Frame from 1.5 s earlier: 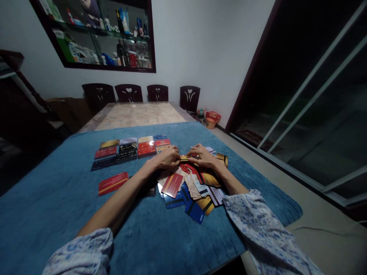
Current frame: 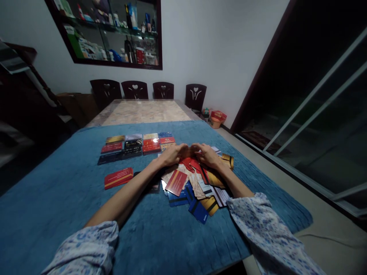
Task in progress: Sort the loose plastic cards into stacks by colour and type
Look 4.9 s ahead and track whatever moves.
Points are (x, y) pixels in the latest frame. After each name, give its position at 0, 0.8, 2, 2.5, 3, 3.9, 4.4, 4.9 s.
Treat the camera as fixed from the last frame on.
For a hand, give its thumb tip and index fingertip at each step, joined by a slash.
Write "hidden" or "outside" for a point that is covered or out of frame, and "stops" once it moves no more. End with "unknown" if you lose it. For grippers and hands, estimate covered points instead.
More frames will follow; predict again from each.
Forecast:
gold plastic card: (190, 152) (188, 152) (184, 152) (176, 153) (161, 151) (122, 147) (109, 142) (106, 139)
left hand: (178, 156)/(187, 148) (181, 158)/(184, 149) (178, 158)/(179, 153) (170, 159)/(172, 152) (155, 157)/(159, 150) (121, 154)/(127, 146) (112, 149)/(115, 143) unknown
right hand: (196, 153)/(190, 148) (193, 156)/(189, 147) (191, 157)/(187, 148) (185, 158)/(180, 148) (172, 156)/(169, 149) (138, 151)/(138, 148) (126, 147)/(125, 144) (121, 143)/(121, 140)

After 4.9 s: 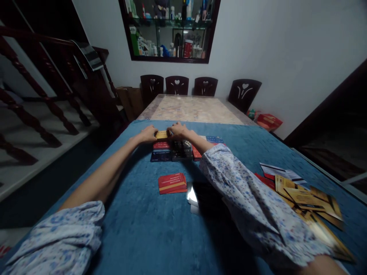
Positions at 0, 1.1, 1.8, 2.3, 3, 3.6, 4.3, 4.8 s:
right hand: (170, 139)/(168, 134) (171, 140)/(170, 137) (172, 139)/(170, 135) (180, 134)/(178, 134) (205, 140)/(200, 141) (230, 157)/(224, 158) (235, 166)/(225, 162) (238, 168)/(226, 166)

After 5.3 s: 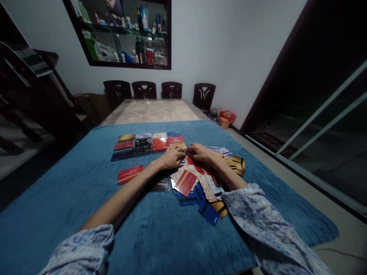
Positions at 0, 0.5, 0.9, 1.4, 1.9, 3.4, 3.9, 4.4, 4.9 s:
black plastic card: hidden hidden hidden (180, 159) (179, 160) (177, 152) (179, 147) (182, 147) (180, 143)
left hand: (182, 158)/(186, 159) (176, 161)/(176, 164) (174, 163)/(176, 165) (172, 162)/(170, 164) (170, 164)/(169, 165) (166, 154)/(167, 158) (169, 151)/(172, 153) (174, 150)/(179, 150) unknown
right hand: (190, 155)/(185, 155) (189, 155)/(185, 157) (188, 157)/(185, 158) (186, 157)/(184, 158) (183, 164)/(180, 158) (186, 153)/(184, 156) (185, 149)/(184, 151) (185, 152)/(184, 153) (186, 148)/(183, 149)

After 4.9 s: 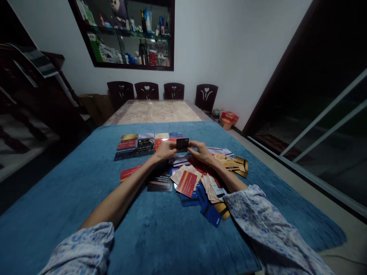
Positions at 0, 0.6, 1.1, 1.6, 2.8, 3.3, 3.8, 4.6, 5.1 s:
black plastic card: (182, 144) (182, 147) (180, 150) (179, 149) (178, 149) (172, 148) (157, 143) (144, 139) (143, 142)
right hand: (188, 149)/(185, 149) (190, 146)/(185, 146) (188, 148)/(183, 146) (189, 153)/(181, 145) (185, 156)/(182, 146) (178, 153)/(176, 143) (166, 148)/(164, 139) (153, 143)/(151, 139) (153, 144)/(151, 141)

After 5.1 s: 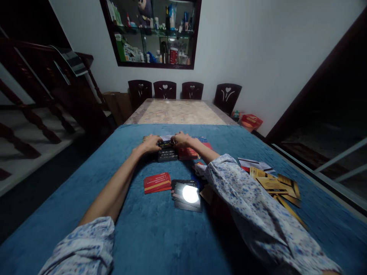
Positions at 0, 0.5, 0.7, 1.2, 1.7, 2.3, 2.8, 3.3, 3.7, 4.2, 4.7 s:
left hand: (160, 149)/(163, 144) (160, 150)/(163, 145) (160, 149)/(164, 145) (160, 149)/(164, 146) (164, 142)/(166, 143) (176, 144)/(179, 147) (193, 161)/(198, 161) (202, 177)/(205, 170) (202, 178)/(204, 173) (198, 172)/(197, 174) (192, 165)/(198, 164)
right hand: (175, 147)/(172, 143) (175, 148)/(173, 145) (175, 149)/(173, 145) (176, 149)/(172, 144) (177, 145)/(174, 141) (198, 149)/(194, 149) (209, 162)/(205, 159) (211, 175)/(205, 166) (210, 176)/(204, 167) (209, 176)/(202, 167) (211, 166)/(203, 165)

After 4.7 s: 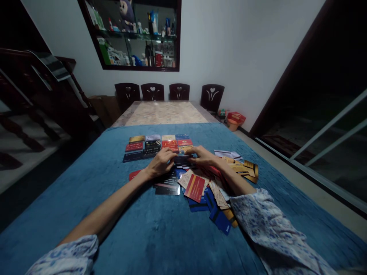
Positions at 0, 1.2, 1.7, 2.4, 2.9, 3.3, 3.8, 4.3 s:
pale lavender plastic card: (183, 157) (180, 158) (179, 158) (178, 156) (174, 153) (163, 146) (154, 137) (152, 135)
left hand: (173, 159)/(178, 158) (172, 165)/(176, 155) (173, 164)/(175, 154) (172, 163)/(174, 153) (166, 158)/(169, 151) (156, 151)/(160, 145) (148, 142)/(150, 138) (146, 141)/(148, 137)
right hand: (190, 159)/(183, 159) (189, 162)/(181, 152) (187, 163)/(181, 152) (185, 162)/(180, 151) (180, 158)/(176, 149) (171, 150)/(168, 143) (161, 141)/(160, 137) (158, 139)/(158, 135)

